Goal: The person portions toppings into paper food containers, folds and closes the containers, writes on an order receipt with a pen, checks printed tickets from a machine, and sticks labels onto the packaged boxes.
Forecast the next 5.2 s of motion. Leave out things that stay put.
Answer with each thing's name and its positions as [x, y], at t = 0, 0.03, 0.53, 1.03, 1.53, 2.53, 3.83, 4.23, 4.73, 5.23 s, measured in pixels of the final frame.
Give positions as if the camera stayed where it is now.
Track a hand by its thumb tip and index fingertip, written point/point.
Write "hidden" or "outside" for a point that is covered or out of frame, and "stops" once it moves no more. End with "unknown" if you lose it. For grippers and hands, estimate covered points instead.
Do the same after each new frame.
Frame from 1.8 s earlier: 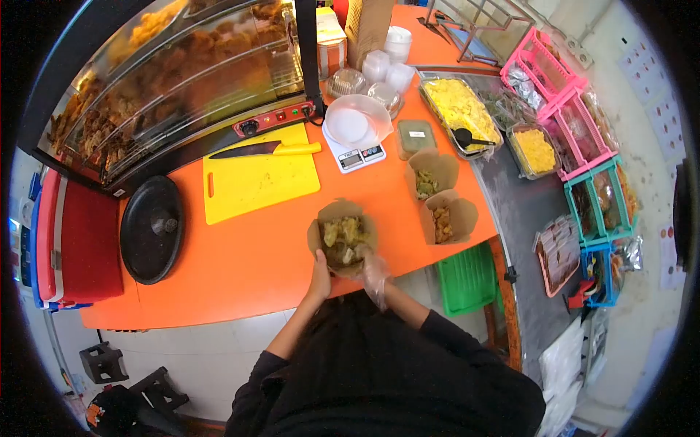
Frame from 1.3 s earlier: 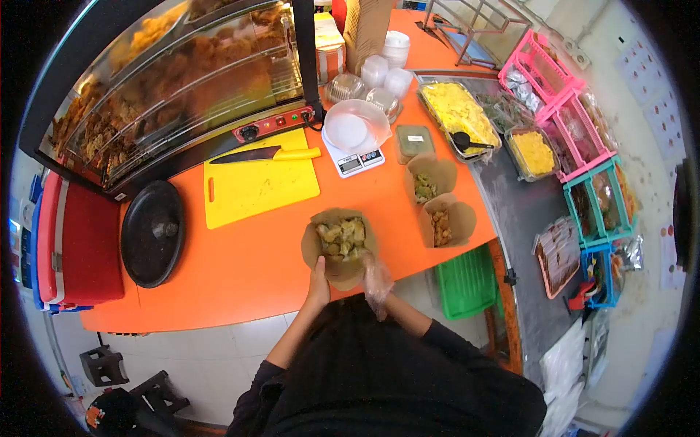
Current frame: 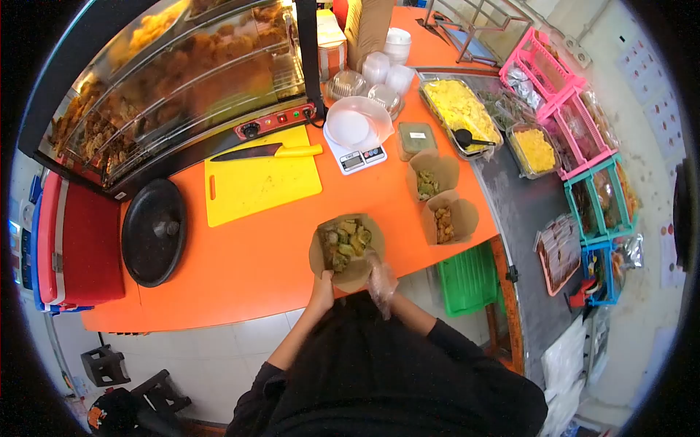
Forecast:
paper box of green-seasoned chicken: [347, 249] [347, 252] [353, 242] [348, 242] [348, 243] [388, 233] [417, 231] stops
piece of fried chicken: hidden hidden hidden hidden hidden hidden hidden hidden [433, 173] [432, 151]
left hand: [329, 269]/[331, 261] [329, 270]/[331, 261] [335, 267]/[341, 267] [326, 259]/[328, 267] [327, 264]/[329, 263] [372, 245]/[359, 242] [353, 233]/[348, 218] stops
right hand: [365, 254]/[366, 261] [365, 255]/[366, 263] [370, 250]/[364, 252] [368, 248]/[366, 253] [368, 252]/[364, 259] [444, 241]/[435, 240] [434, 185]/[433, 180] [443, 170]/[444, 168] [445, 171]/[441, 170] [441, 145]/[434, 149]

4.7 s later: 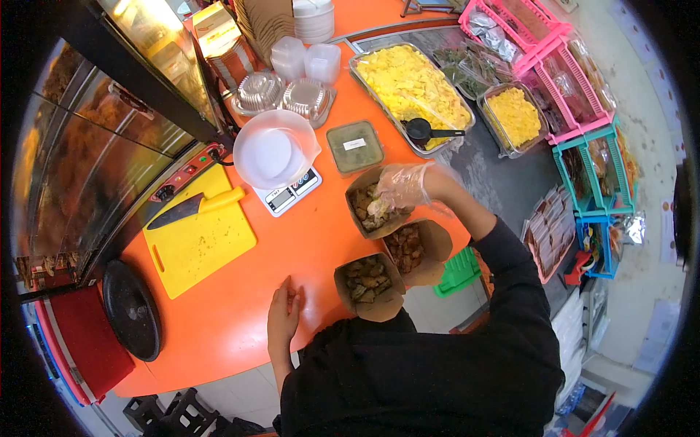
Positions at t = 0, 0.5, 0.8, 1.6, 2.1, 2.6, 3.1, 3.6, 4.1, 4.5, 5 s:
yellow-handled knife: [195, 205] [195, 205] [195, 205] [195, 205] [195, 205] [194, 205] [192, 240] stops
white order receipt: hidden hidden hidden hidden hidden hidden hidden hidden hidden [74, 290] [237, 356]
piece of fried chicken: [378, 205] [367, 191] [243, 403] hidden hidden hidden hidden hidden hidden hidden hidden
food warmer sliding glass door: [112, 147] [112, 147] [112, 147] [112, 147] [112, 147] [112, 147] [112, 147] [103, 135] [69, 201] [60, 214] [49, 230]
left hand: [297, 298]/[288, 278] [300, 297]/[290, 281] [302, 303]/[288, 285] [237, 412]/[212, 384] [183, 277]/[182, 253] [206, 278]/[175, 263] [206, 272]/[196, 251] [40, 211]/[26, 204] unknown
right hand: [394, 201]/[390, 199] [379, 184]/[370, 185] [246, 400]/[226, 387] [67, 358]/[51, 324] [184, 262]/[182, 251] [222, 212]/[213, 200] [224, 266]/[216, 249] [139, 269]/[116, 252] unknown

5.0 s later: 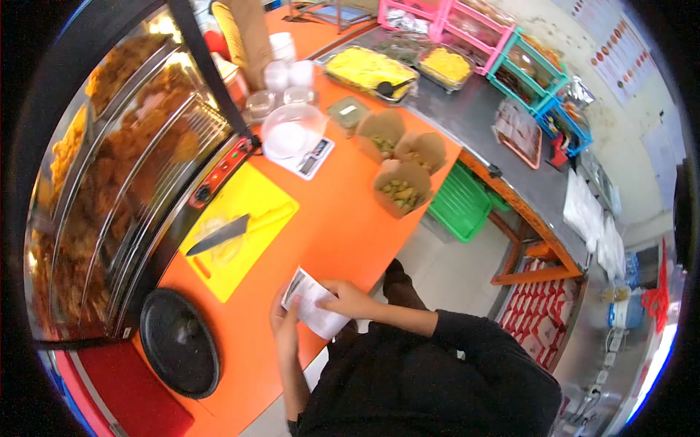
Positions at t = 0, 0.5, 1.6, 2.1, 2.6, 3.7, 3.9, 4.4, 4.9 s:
paper box of green-seasoned chicken: [401, 189] [401, 189] [466, 178] [552, 171] stops
paper box of brown fried chicken: [421, 154] [421, 154] [493, 166] [573, 193] stops
white order receipt: [314, 303] [351, 230] [381, 169] [487, 151] [541, 167] [552, 167] [552, 167] [556, 161] [556, 161]
black pen: hidden hidden hidden [568, 150] [560, 157] [563, 195] [554, 198] [560, 197] [557, 191]
left hand: [287, 299]/[281, 281] [349, 250]/[344, 228] [356, 174]/[347, 166] [466, 146]/[459, 137] [520, 167]/[522, 167] [529, 187]/[535, 174] [528, 190]/[533, 177] [528, 193]/[531, 170] unknown
right hand: [313, 303]/[309, 295] [467, 131]/[464, 124] [486, 173]/[493, 182] [563, 178]/[564, 188] [562, 163]/[561, 162] [559, 197]/[556, 200] [550, 195]/[545, 195] [552, 194]/[548, 194] [554, 196]/[556, 200]

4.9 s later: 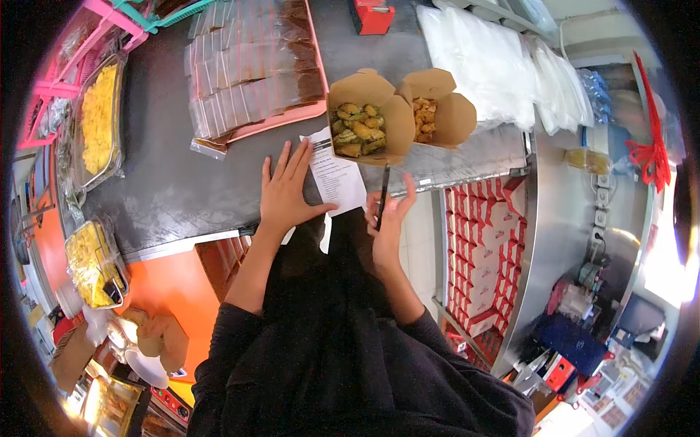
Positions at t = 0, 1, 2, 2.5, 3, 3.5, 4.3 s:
black pen: [384, 197] [359, 210] [354, 193] [361, 192] [383, 207] [370, 210] [386, 223]
right hand: [387, 198]/[401, 181] [333, 169]/[336, 181] [332, 170]/[337, 179] [344, 167]/[347, 176] [363, 178]/[366, 191] [350, 187]/[357, 198] [352, 197]/[359, 201]

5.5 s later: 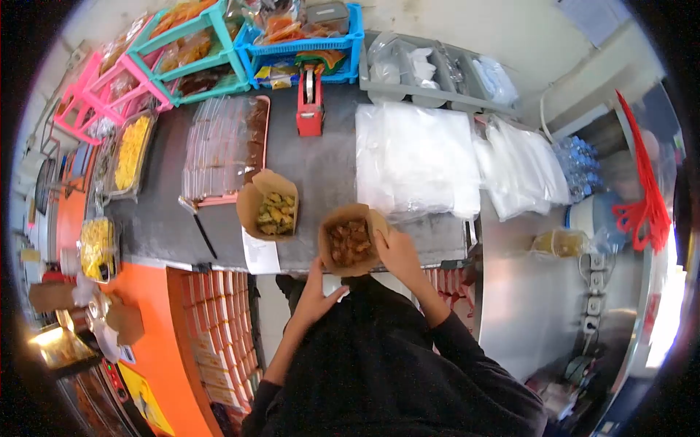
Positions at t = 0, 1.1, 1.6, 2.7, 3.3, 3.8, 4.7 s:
paper box of brown fried chicken: [351, 240] [347, 253] [346, 252] [356, 239] [359, 241] [381, 246] [376, 254]
left hand: [335, 278]/[325, 255] [349, 287]/[332, 261] [350, 293]/[297, 252] [356, 270]/[349, 255] [353, 234]/[349, 208] [370, 249]/[374, 219] [382, 235]/[379, 234]
right hand: [375, 235]/[380, 226] [376, 282]/[369, 255] [375, 259]/[377, 245] [371, 261]/[376, 251] [372, 247]/[377, 240] [382, 244]/[389, 243] [379, 250]/[377, 237]

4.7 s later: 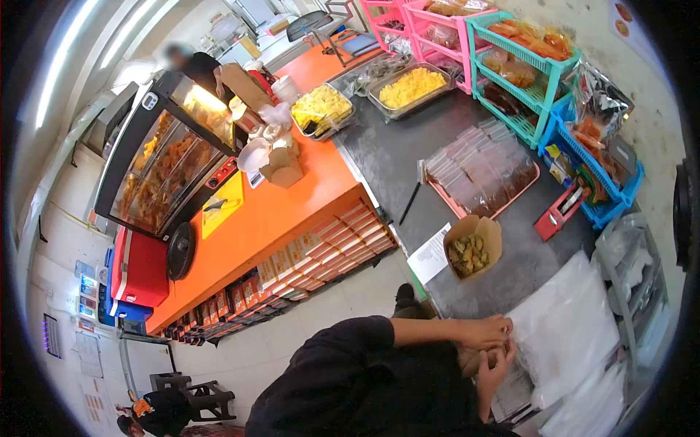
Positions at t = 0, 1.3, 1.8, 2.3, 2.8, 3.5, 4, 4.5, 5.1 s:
paper box of brown fried chicken: [477, 352] hidden hidden hidden hidden [498, 287] stops
white marker: hidden hidden hidden hidden hidden [210, 211] [192, 82] [204, 70] hidden
left hand: [497, 349]/[496, 346] [471, 368]/[485, 368] outside unknown
right hand: [484, 354]/[494, 346] outside unknown

